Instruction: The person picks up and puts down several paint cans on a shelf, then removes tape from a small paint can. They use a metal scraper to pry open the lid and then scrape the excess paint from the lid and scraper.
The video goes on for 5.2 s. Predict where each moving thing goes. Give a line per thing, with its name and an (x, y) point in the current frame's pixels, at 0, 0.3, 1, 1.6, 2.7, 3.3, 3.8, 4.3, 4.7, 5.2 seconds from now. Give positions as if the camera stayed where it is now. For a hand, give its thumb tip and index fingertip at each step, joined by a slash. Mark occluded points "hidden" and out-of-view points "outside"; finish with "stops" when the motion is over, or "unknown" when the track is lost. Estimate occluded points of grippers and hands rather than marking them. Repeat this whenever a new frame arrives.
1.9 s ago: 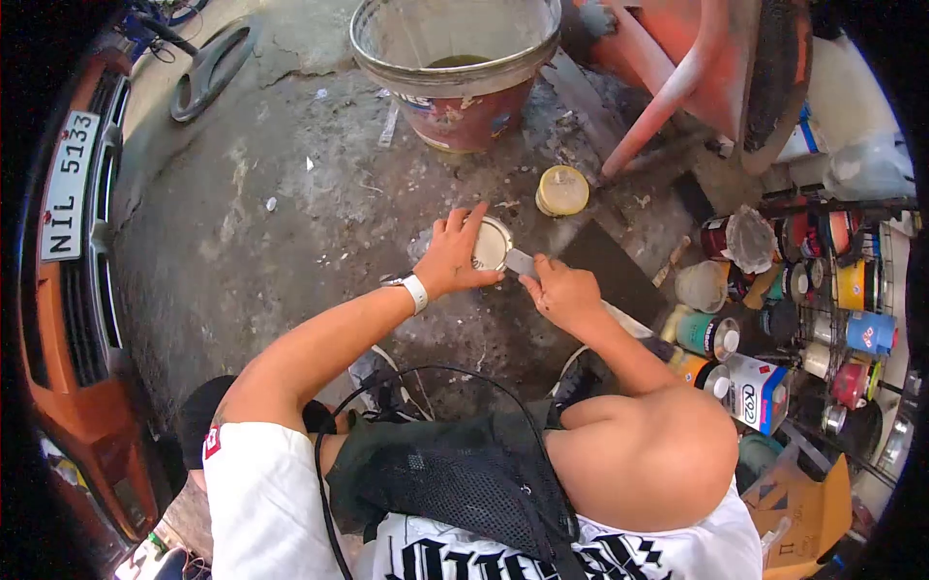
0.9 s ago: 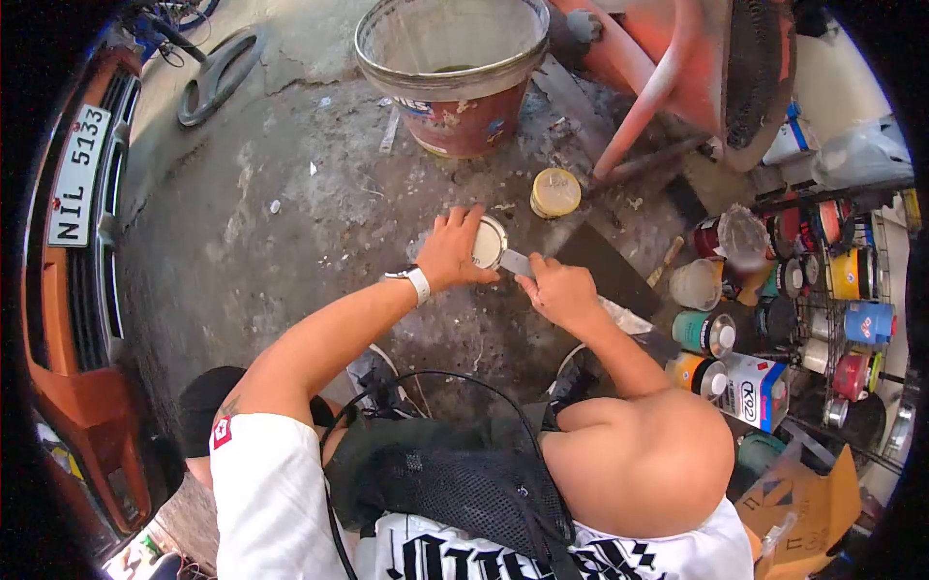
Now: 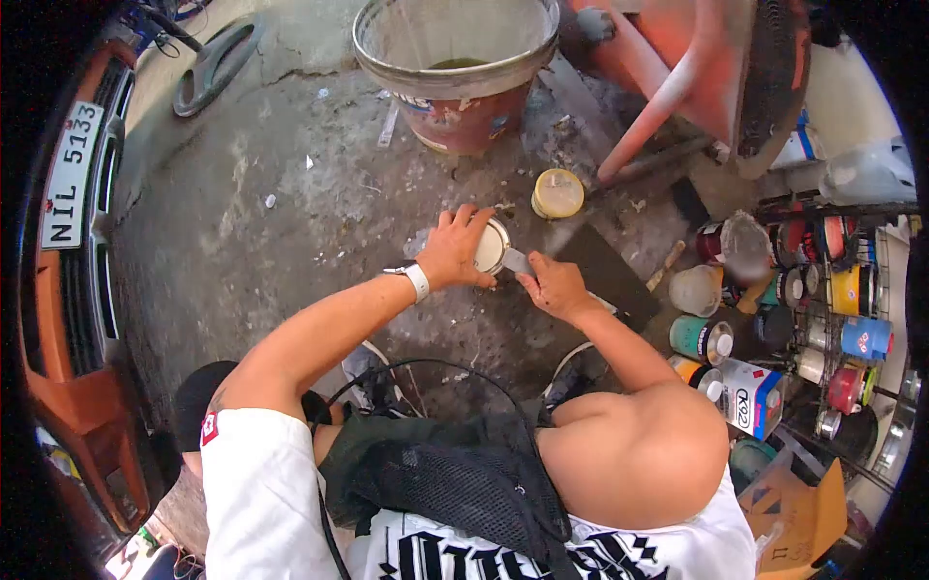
long flat metal scraper: (563, 286) (578, 290) (555, 285) (572, 282) (585, 276) (556, 282) (574, 288) (549, 291) (579, 278) (567, 284)
left hand: (485, 281)/(492, 210) (469, 284)/(497, 217) (482, 281)/(498, 218) (481, 282)/(492, 211) (485, 280)/(489, 208) (484, 282)/(488, 209) (468, 285)/(489, 215) (473, 288)/(486, 212) (483, 276)/(465, 205) (477, 279)/(472, 208)

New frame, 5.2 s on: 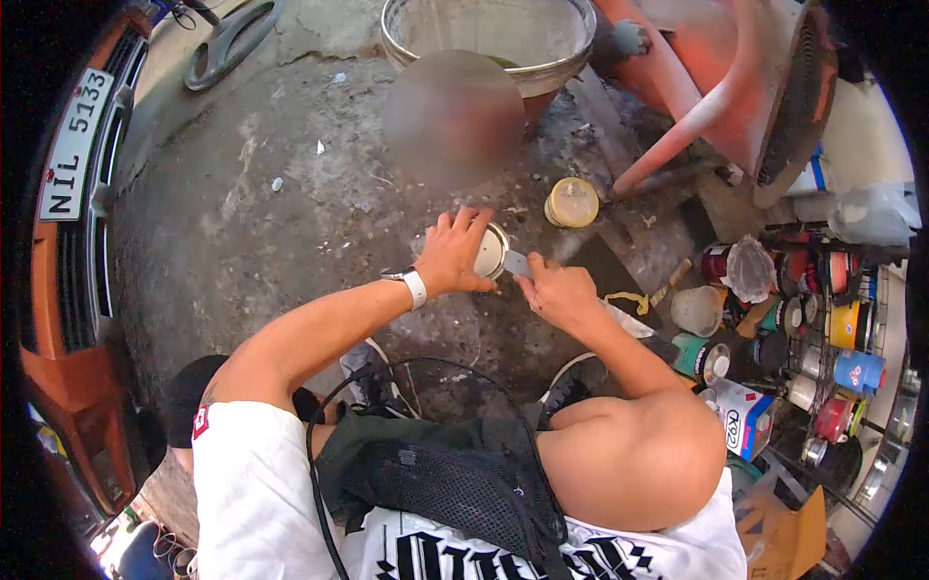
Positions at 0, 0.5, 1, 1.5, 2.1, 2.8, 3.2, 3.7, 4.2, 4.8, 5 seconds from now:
long flat metal scraper: (576, 296) (575, 295) (583, 290) (551, 290) (585, 337) (619, 354) (617, 359) (586, 368) (589, 358) (582, 353) (600, 359)
left hand: (486, 283)/(487, 211) (484, 283)/(491, 209) (475, 287)/(496, 217) (473, 284)/(497, 213) (497, 282)/(523, 247) (599, 293)/(597, 294) (603, 307)/(606, 296) (593, 309)/(588, 305) (606, 299)/(602, 298) (604, 289)/(604, 287) (610, 282)/(610, 280)
right hand: (519, 281)/(537, 268) (519, 281)/(537, 268) (518, 277)/(534, 263) (510, 274)/(524, 256) (544, 309)/(553, 297) (610, 320)/(597, 331) (608, 324)/(596, 335) (587, 333)/(577, 340) (595, 334)/(586, 335) (582, 317)/(582, 318) (594, 317)/(597, 318)

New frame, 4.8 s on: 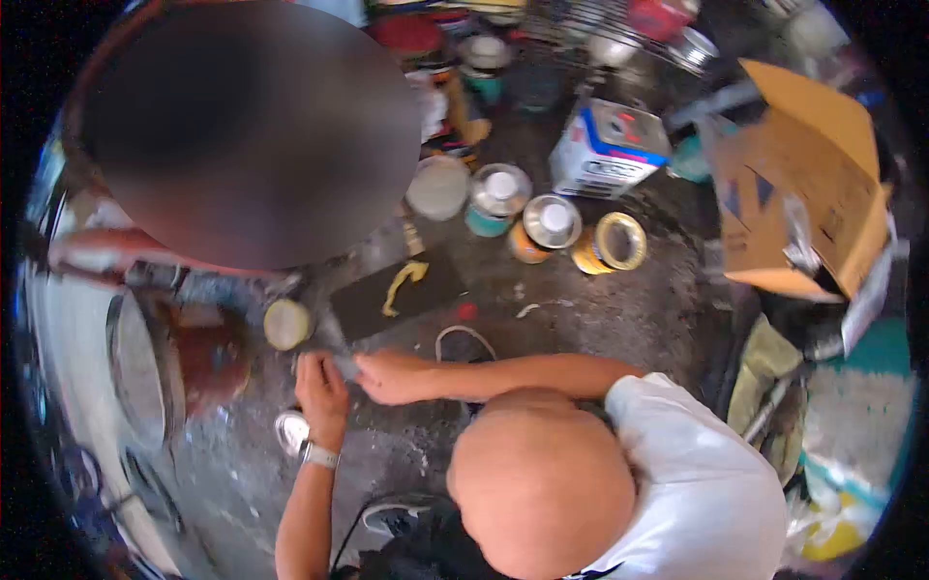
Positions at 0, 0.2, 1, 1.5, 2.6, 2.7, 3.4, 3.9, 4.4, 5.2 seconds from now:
long flat metal scraper: (401, 381) (404, 373) (406, 373) (401, 376) (397, 376) (395, 373) (404, 378) (407, 370) (434, 364) (434, 364)
crumpled strip of yellow tape: (402, 281) (402, 281) (402, 281) (402, 281) (402, 281) (402, 281) (402, 281) (402, 281) (406, 273) (351, 187)
left hand: (327, 361)/(326, 359) (322, 352)/(320, 351) (316, 354)/(316, 358) (327, 361)/(324, 361) (318, 364)/(316, 360) (312, 361)/(314, 361) (329, 368)/(326, 366) (322, 366)/(319, 367) (327, 383)/(316, 374) (347, 387)/(338, 374)
right hand: (357, 379)/(365, 371) (356, 371)/(365, 362) (360, 371)/(368, 371) (361, 371)/(371, 368) (358, 376)/(364, 364) (357, 374)/(364, 363) (364, 376)/(374, 372) (368, 376)/(375, 368) (385, 339)/(375, 319) (375, 254)/(381, 231)

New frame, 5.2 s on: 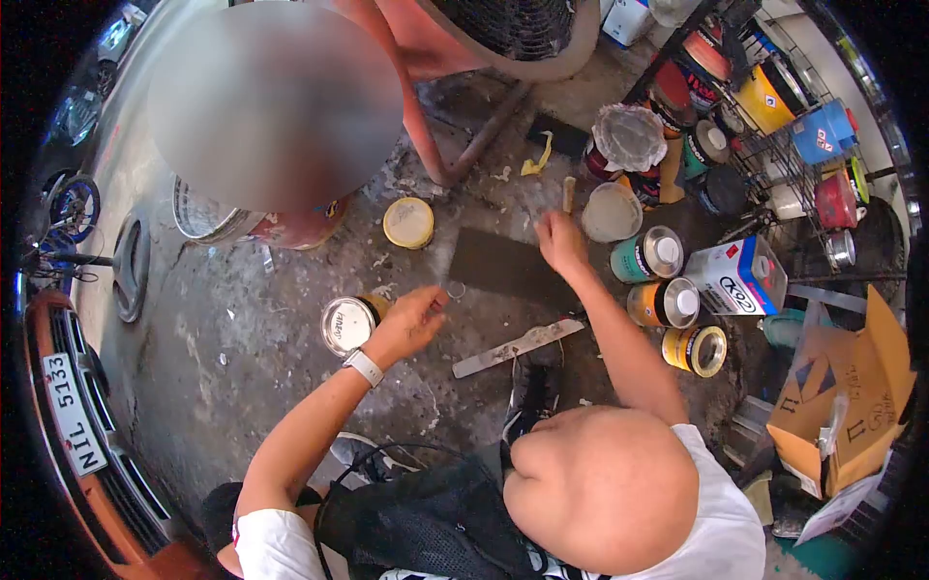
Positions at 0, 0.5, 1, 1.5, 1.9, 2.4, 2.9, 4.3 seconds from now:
small yellow paint can with white lid: (354, 323) (354, 323) (361, 336) (353, 336) (356, 330) (353, 325) (353, 328) (396, 321)
long flat metal scraper: (518, 347) (518, 347) (518, 347) (518, 347) (518, 347) (519, 346) (464, 330) (513, 324)
dark rectangular sandpaper sheet: (515, 268) (519, 249) (890, 389) hidden hidden hidden hidden hidden
left hand: (440, 318)/(440, 302) (401, 293)/(402, 283) (337, 317)/(341, 297) (333, 342)/(340, 312) (333, 349)/(343, 313) (341, 353)/(327, 296) (353, 366)/(349, 294) (385, 358)/(404, 289)
right hand: (530, 225)/(545, 212) (543, 277)/(543, 263) (866, 414)/(883, 413) unknown

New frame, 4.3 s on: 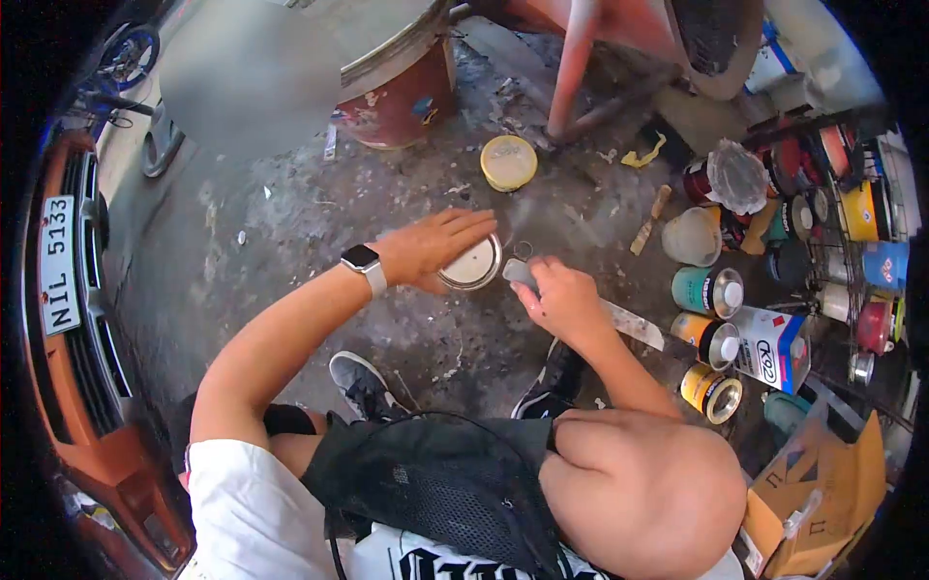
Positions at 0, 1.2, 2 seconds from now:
long flat metal scraper: (585, 306) (560, 302) (551, 282)
left hand: (439, 293)/(493, 228) (480, 284)/(468, 213) (484, 288)/(468, 215)
right hand: (518, 286)/(534, 268) (503, 281)/(516, 262) (503, 275)/(513, 255)

